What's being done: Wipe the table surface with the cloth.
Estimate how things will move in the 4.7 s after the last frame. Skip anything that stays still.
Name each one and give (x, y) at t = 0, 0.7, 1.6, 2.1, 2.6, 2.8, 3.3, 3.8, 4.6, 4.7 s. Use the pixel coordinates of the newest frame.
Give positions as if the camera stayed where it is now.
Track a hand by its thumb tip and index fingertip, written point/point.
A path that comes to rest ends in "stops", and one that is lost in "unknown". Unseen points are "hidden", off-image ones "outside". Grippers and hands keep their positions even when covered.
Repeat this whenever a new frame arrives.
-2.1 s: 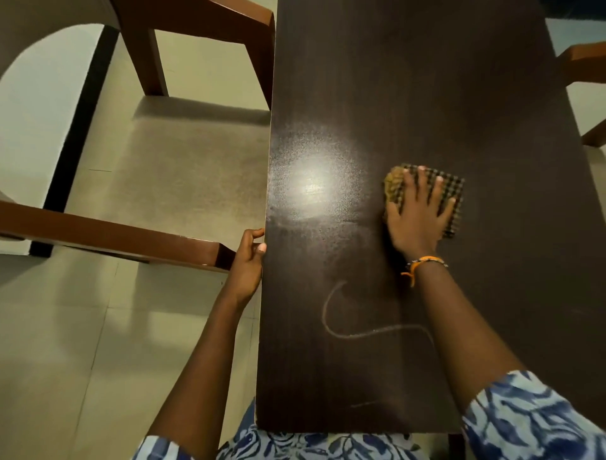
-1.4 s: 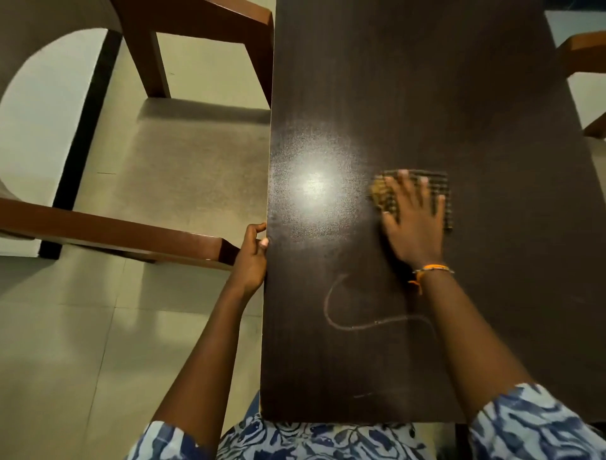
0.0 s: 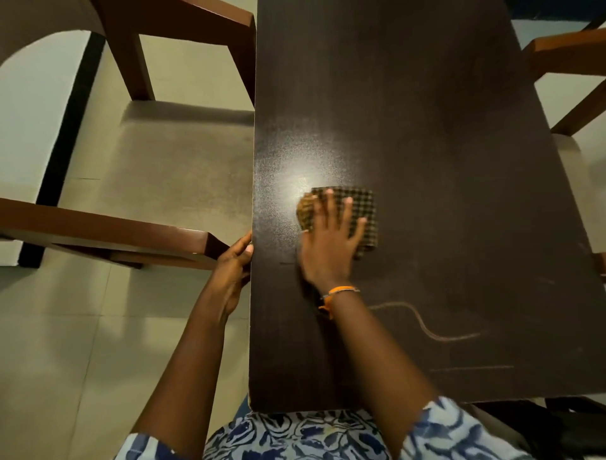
checkered cloth: (339, 218) (401, 213) (466, 220) (394, 220) (574, 222) (570, 222) (506, 188) (561, 213) (570, 260) (565, 233)
left hand: (255, 245)/(259, 226) (254, 260)/(256, 236) (349, 247)/(348, 221) (363, 243)/(360, 225) (459, 261)/(457, 233) (461, 260)/(458, 231) (462, 268)/(457, 233) (488, 282)/(479, 242) (492, 309)/(482, 270) (498, 307)/(481, 267)
right hand: (303, 232)/(314, 198) (372, 227)/(383, 195) (440, 242)/(442, 208) (361, 242)/(361, 211) (540, 238)/(550, 206) (528, 228)/(547, 201) (479, 212)/(478, 180) (529, 225)/(544, 194) (545, 277)/(550, 242) (537, 249)/(546, 215)

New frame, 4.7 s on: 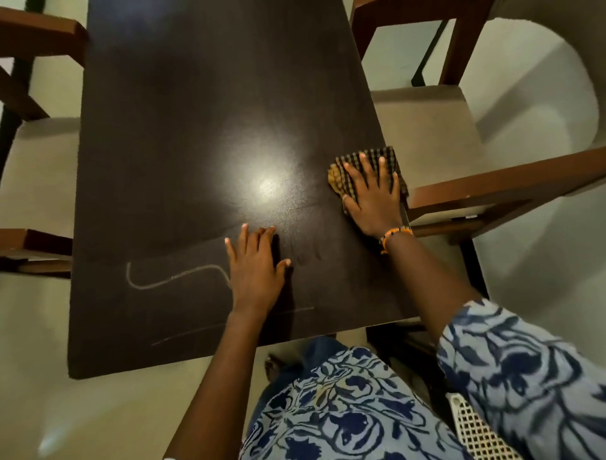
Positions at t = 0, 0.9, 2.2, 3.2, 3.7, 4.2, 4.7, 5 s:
checkered cloth: (367, 177) (394, 265) (264, 225) (119, 262) (244, 229) (89, 223) (91, 276) (194, 249)
left hand: (287, 255)/(269, 220) (300, 286)/(272, 227) (227, 278)/(206, 241) (71, 320)/(57, 287) (57, 289)/(68, 281) (58, 298)/(70, 278) (69, 323)/(75, 309) (69, 322)/(76, 306)
right hand: (346, 197)/(350, 164) (371, 292)/(374, 249) (239, 258)/(240, 218) (100, 304)/(91, 263) (223, 253)/(238, 216) (71, 257)/(65, 217) (77, 316)/(73, 274) (172, 280)/(186, 236)

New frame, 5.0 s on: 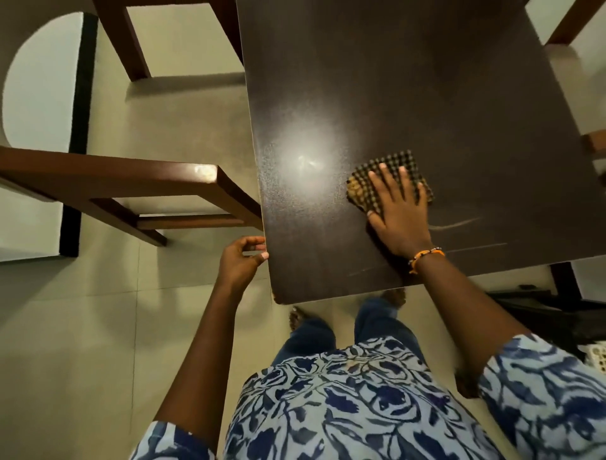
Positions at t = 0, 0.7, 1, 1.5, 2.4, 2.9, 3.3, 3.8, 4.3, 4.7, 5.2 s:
checkered cloth: (390, 184) (393, 206) (488, 204) (406, 208) (407, 150) (560, 110) (456, 157) (561, 139) (591, 226) (576, 173) outside
left hand: (266, 253)/(265, 240) (296, 234)/(282, 201) (347, 235)/(344, 202) (367, 225)/(369, 198) (391, 222)/(391, 201) (445, 206)/(450, 191) (444, 200)/(452, 185) (472, 211)/(484, 191) (498, 217)/(497, 196) (523, 236)/(494, 180) (497, 267)/(496, 193)
right hand: (369, 214)/(372, 174) (377, 238)/(377, 198) (452, 219)/(477, 185) (394, 244)/(384, 206) (397, 183)/(385, 147) (528, 133)/(544, 98) (439, 190)/(432, 154) (528, 148)/(540, 117) (552, 240)/(561, 206) (540, 176)/(558, 143) (579, 220)/(595, 187)

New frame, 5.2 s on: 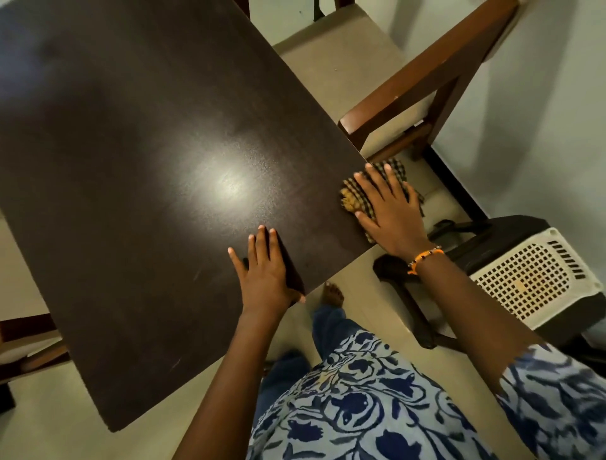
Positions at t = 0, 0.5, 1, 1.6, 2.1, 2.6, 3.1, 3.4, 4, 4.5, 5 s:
checkered cloth: (381, 197) (275, 270) (341, 240) (163, 372) (238, 299) (144, 331) (98, 372) (161, 355) (162, 360) (235, 304) (385, 203)
left hand: (304, 291)/(269, 225) (261, 330)/(212, 277) (235, 344)/(176, 302) (140, 422)/(79, 407) (113, 427)/(89, 403) (111, 428)/(82, 407) (109, 436)/(96, 419) (120, 441)/(78, 419) (133, 414)/(72, 391) (185, 380)/(137, 356) (316, 303)/(301, 263)
right hand: (356, 211)/(359, 173) (249, 302)/(243, 264) (317, 262)/(315, 223) (146, 418)/(121, 381) (227, 327)/(211, 284) (127, 370)/(115, 328) (90, 420)/(70, 386) (165, 392)/(134, 366) (136, 403)/(133, 357) (234, 339)/(205, 312) (375, 229)/(366, 196)

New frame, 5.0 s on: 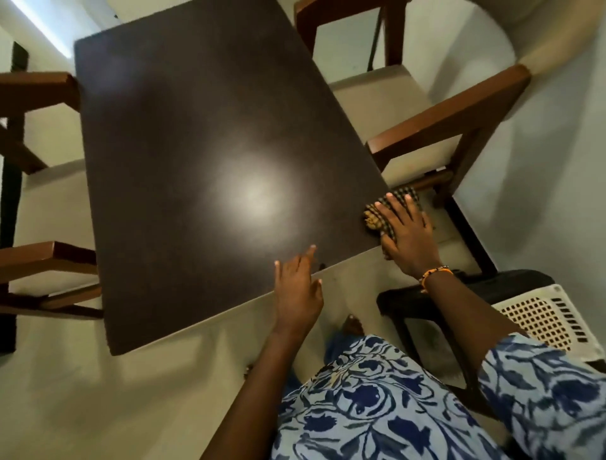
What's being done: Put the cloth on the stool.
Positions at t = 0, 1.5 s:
checkered cloth: (394, 212) (550, 347)
left hand: (317, 278)/(311, 242) (559, 340)/(541, 334)
right hand: (381, 233)/(378, 205) (559, 362)/(553, 356)

